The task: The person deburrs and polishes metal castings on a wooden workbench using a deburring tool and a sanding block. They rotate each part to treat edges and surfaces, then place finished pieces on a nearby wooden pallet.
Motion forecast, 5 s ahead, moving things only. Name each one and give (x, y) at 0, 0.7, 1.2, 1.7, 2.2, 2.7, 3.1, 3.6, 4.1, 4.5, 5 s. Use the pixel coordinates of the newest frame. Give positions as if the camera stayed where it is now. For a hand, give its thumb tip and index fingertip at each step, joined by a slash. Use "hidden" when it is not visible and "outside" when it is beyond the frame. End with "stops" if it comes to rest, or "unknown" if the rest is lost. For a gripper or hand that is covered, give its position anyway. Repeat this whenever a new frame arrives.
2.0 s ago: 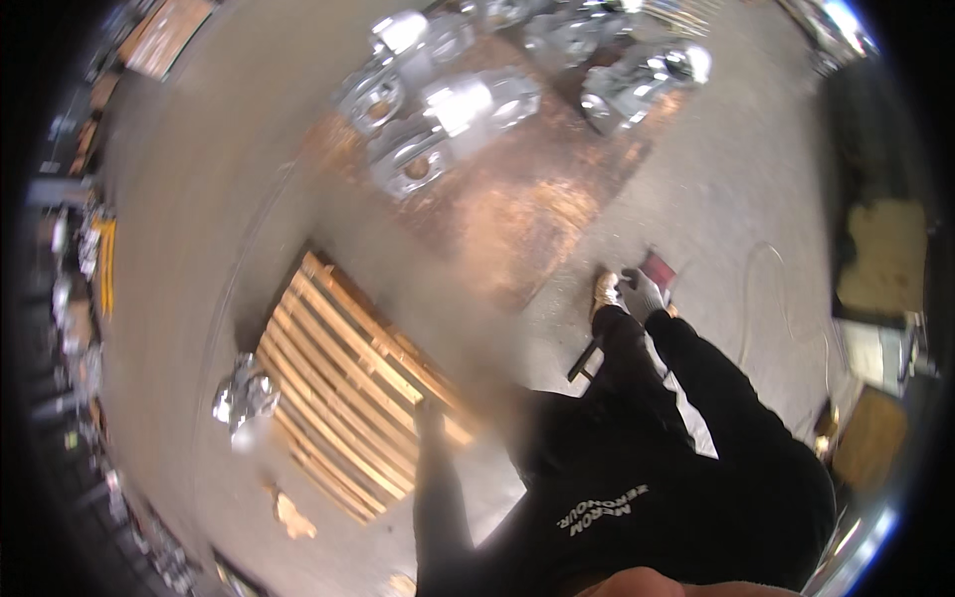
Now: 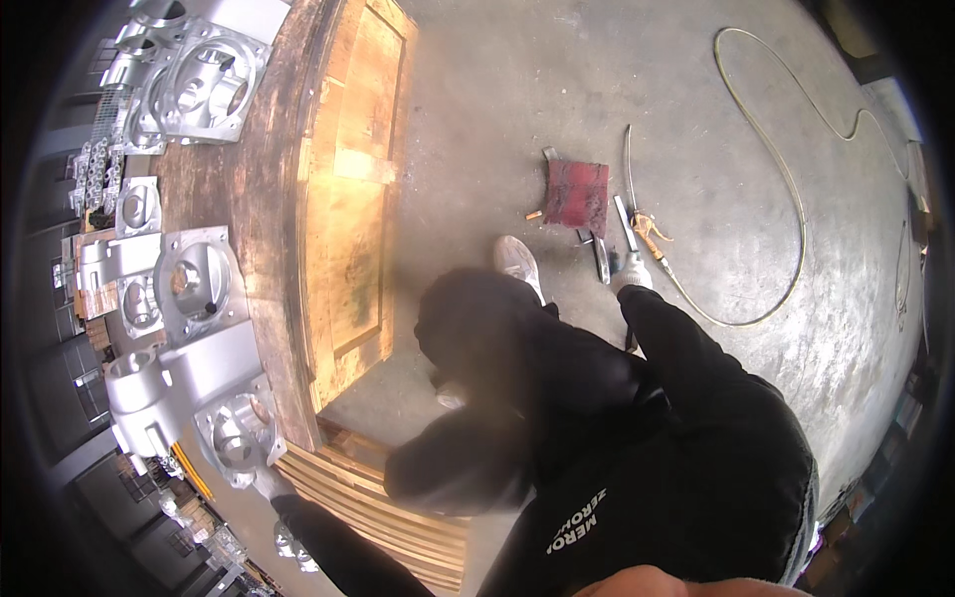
silver metal casting: (197, 363) (223, 322) (234, 311) (213, 385) (206, 378) (216, 364) (222, 366) (227, 374) (219, 380) (225, 372) (223, 373)
flat metal deburring file: (627, 233) (596, 157) (544, 61) (214, 332) (242, 354) (185, 333) (241, 335) (173, 319) (207, 330) (185, 295) (210, 296)
left hand: (260, 444)/(257, 439) (266, 435)/(262, 431) (276, 434)/(265, 428) (192, 501)/(171, 508) (125, 404)/(129, 399) (165, 375)/(163, 383) (163, 380)/(169, 396) (166, 383)/(168, 387) (123, 420)/(131, 411) stops
right hand: (619, 264)/(631, 253) (658, 269)/(662, 261) (567, 130)/(569, 93) (259, 341)/(222, 322) (292, 372)/(240, 339) (265, 347)/(219, 321) (287, 355)/(240, 325) (254, 356)/(211, 334) (257, 352)/(209, 322) (258, 329)/(220, 305) (255, 317)/(218, 288)

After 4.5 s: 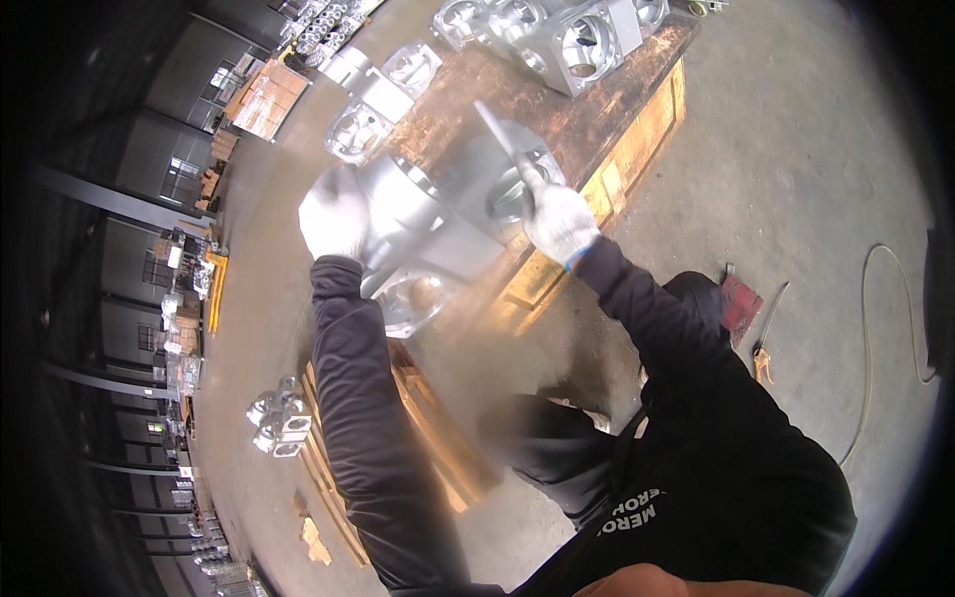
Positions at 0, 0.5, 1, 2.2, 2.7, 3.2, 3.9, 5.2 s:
silver metal casting: (448, 227) (448, 225) (441, 228) (450, 222) (446, 219) (444, 219) (451, 218) (458, 275)
flat metal deburring file: (507, 148) (526, 166) (533, 149) (519, 129) (525, 131) (516, 125) (522, 121) (468, 180)
left hand: (343, 169)/(342, 172) (340, 171)/(344, 172) (341, 175)/(348, 173) (337, 183)/(348, 187) (338, 184)/(349, 185) (337, 187)/(348, 188) (368, 217)/(360, 208) (495, 330)/(474, 309)
right hand: (539, 216)/(532, 177) (547, 208)/(538, 167) (563, 204)/(549, 162) (574, 155)/(554, 142) (562, 143)/(541, 129) (553, 143)/(534, 129) (555, 129)/(534, 118) (509, 188)/(492, 182)

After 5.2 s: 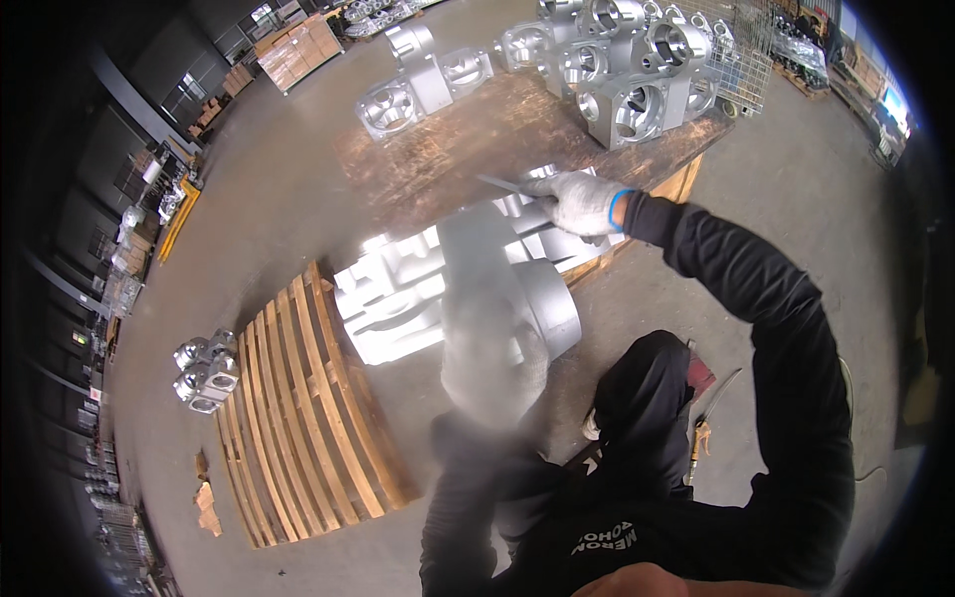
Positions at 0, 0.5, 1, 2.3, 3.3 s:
silver metal casting: (470, 272) (485, 273) (500, 233) (471, 215) (465, 208)
flat metal deburring file: (512, 187) (508, 200) (612, 180) (488, 221) (484, 182)
left hand: (519, 328)/(512, 300) (520, 332)/(514, 310) (439, 206)/(431, 198) (384, 134)/(389, 140) (388, 138)/(393, 139)
right hand: (549, 207)/(530, 196) (519, 217)/(517, 217) (635, 223)/(622, 197) (482, 226)/(460, 229) (504, 192)/(479, 200)

